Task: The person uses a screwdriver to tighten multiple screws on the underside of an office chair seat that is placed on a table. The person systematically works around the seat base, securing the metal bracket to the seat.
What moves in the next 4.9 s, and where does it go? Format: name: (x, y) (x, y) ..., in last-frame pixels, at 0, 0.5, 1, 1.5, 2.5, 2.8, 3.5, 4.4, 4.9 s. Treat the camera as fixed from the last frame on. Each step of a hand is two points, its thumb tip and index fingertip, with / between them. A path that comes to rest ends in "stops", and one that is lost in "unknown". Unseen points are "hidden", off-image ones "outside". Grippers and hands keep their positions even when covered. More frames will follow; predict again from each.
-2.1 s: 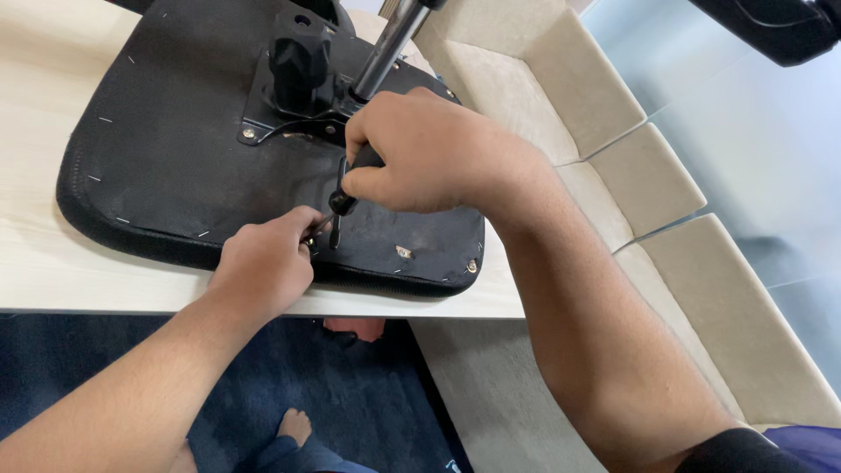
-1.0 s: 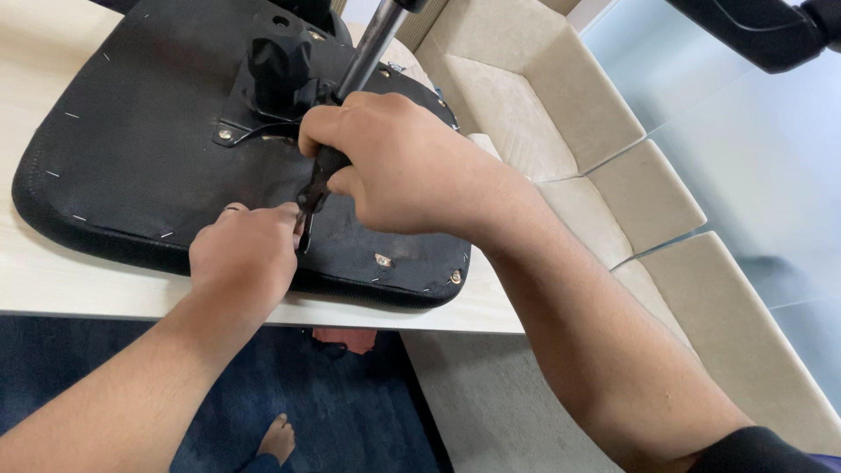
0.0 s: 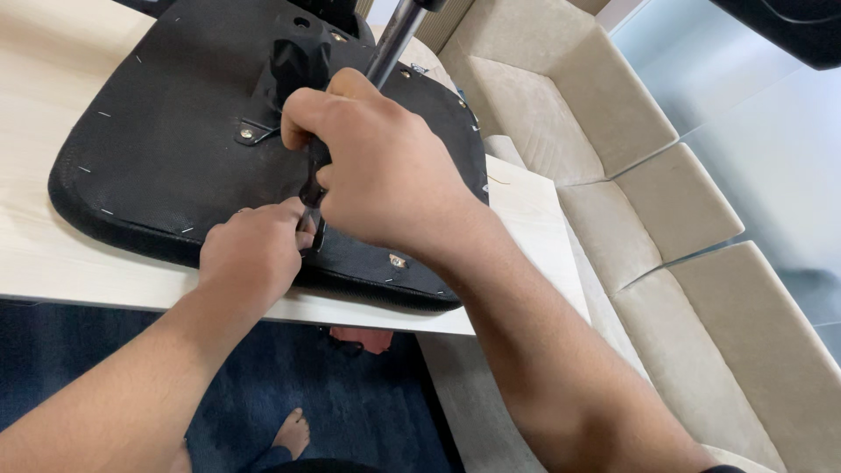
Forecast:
black-handled screwdriver: (313, 187) (302, 189) (340, 190) (340, 194) (353, 190) (344, 182) (327, 190) (328, 189) (341, 201)
left hand: (292, 240)/(299, 240) (306, 237)/(298, 246) stops
right hand: (342, 179)/(307, 144) (312, 175)/(251, 128) (346, 174)/(374, 146) (364, 189)/(375, 155) (350, 195)/(351, 132) (328, 191)/(332, 129) (329, 202)/(320, 124) (310, 160)/(332, 111) (364, 198)/(360, 160)

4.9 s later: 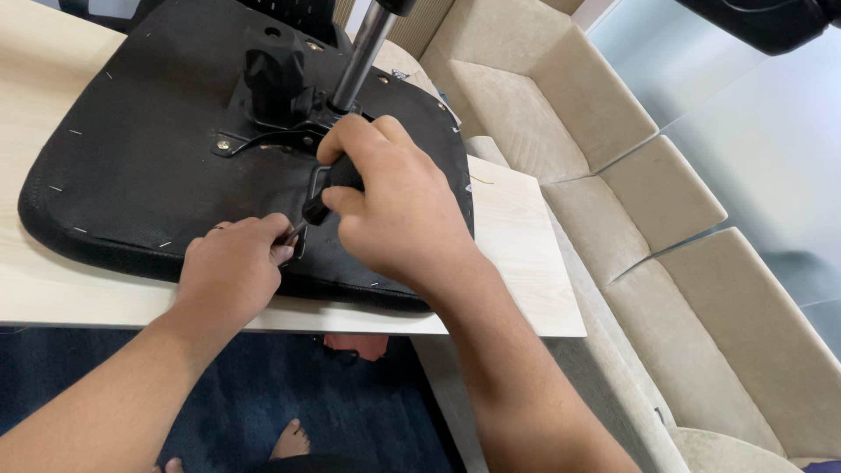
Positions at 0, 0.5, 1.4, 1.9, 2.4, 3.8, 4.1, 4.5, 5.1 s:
black-handled screwdriver: (318, 205) (314, 207) (294, 194) (278, 202) (292, 200) (315, 216) (309, 214) (317, 212) (309, 225)
left hand: (288, 243)/(284, 251) (286, 246)/(283, 249) (287, 258)/(295, 236) (293, 267)/(293, 220) (294, 257)/(299, 239) (289, 258)/(297, 255) (289, 259)/(294, 250) stops
right hand: (341, 201)/(335, 163) (336, 201)/(319, 149) (296, 175)/(296, 139) (271, 196)/(236, 161) (266, 183)/(246, 135) (295, 197)/(270, 138) (297, 189)/(285, 130) (294, 177)/(299, 133) (299, 201)/(300, 166)

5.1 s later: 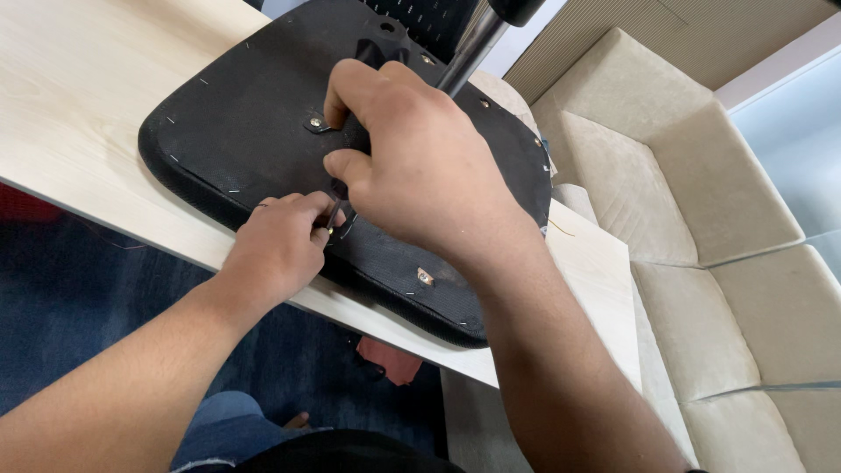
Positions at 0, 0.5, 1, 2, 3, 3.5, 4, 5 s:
black-handled screwdriver: (342, 183) (340, 171) (350, 168) (349, 182) (355, 178) (370, 173) (353, 170) (362, 171)
right hand: (339, 157)/(348, 122) (332, 140)/(344, 92) (331, 124)/(362, 89) (355, 164)/(361, 116) (365, 158)/(369, 112) (368, 136)/(407, 112) (340, 123)/(369, 104) (350, 134)/(392, 111)

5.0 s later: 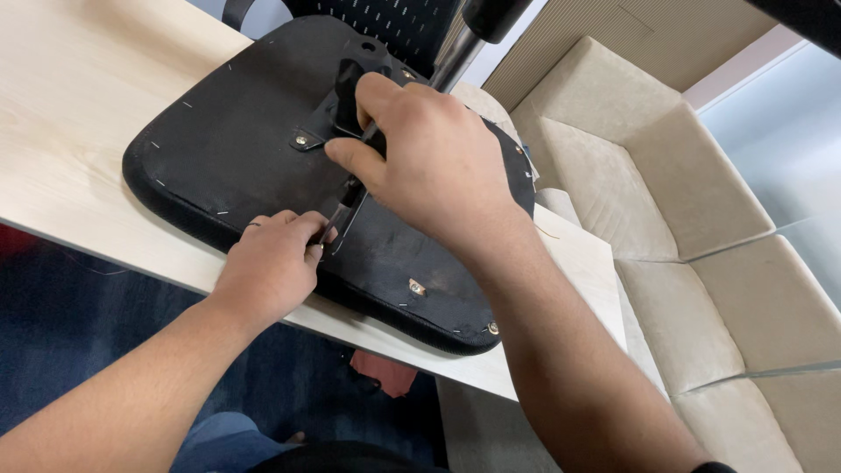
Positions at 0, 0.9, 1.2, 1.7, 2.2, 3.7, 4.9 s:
black-handled screwdriver: (353, 191) (352, 181) (336, 179) (338, 185) (359, 169) (353, 186) (322, 280)
small brass screw: hidden (312, 237) (312, 235) (307, 232) hidden (297, 223) (297, 223)
left hand: (322, 244)/(324, 235) (307, 239)/(320, 224) (303, 242)/(324, 221) (300, 238)/(322, 218) (368, 187)/(372, 163) (323, 183)/(334, 168) (262, 205)/(249, 173)
right hand: (341, 155)/(381, 132) (373, 168)/(372, 118) (352, 163)/(358, 134) (347, 163)/(378, 142) (356, 156)/(376, 131) (367, 172)/(394, 134) (348, 286)/(378, 282)

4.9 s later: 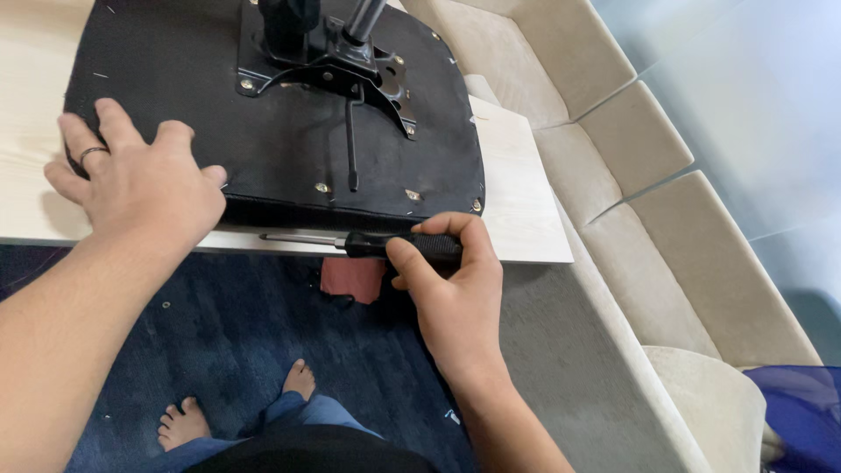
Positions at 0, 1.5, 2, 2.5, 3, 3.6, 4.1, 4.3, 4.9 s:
black-handled screwdriver: (364, 244) (346, 257) (313, 266) (314, 273) (312, 261) (328, 258) (346, 236) (352, 235) (356, 210)
left hand: (222, 176)/(188, 141) (257, 192)/(250, 189) (302, 224)/(309, 246) (305, 216)/(327, 234) (308, 224)/(326, 235) (292, 202)/(305, 156) (283, 221)/(309, 179) (289, 221)/(309, 177) (301, 217)/(310, 177)
right hand: (395, 243)/(419, 232) (358, 288)/(386, 273) (320, 298)/(323, 285) (301, 306)/(331, 270) (324, 285)/(328, 271) (347, 315)/(353, 258) (374, 271)/(378, 241) (377, 257)/(387, 234) (386, 259)/(387, 208)

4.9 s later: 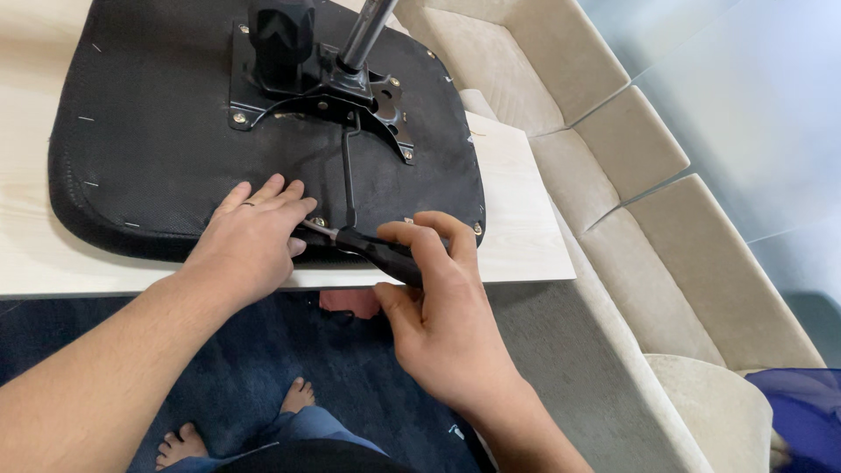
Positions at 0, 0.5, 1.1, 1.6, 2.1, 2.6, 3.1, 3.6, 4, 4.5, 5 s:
black-handled screwdriver: (356, 242) (359, 225) (361, 218) (368, 217) (358, 218) (364, 215) (338, 204) (337, 208) (350, 204) (353, 208) (361, 218)
right hand: (386, 291)/(387, 238) (400, 256)/(390, 204) (401, 243)/(383, 199) (404, 240)/(404, 184) (385, 244)/(388, 184) (397, 226)/(404, 195) (363, 206)/(379, 185) (363, 211)/(369, 193) (380, 202)/(390, 180) (378, 218)/(383, 191) (381, 230)/(382, 204)

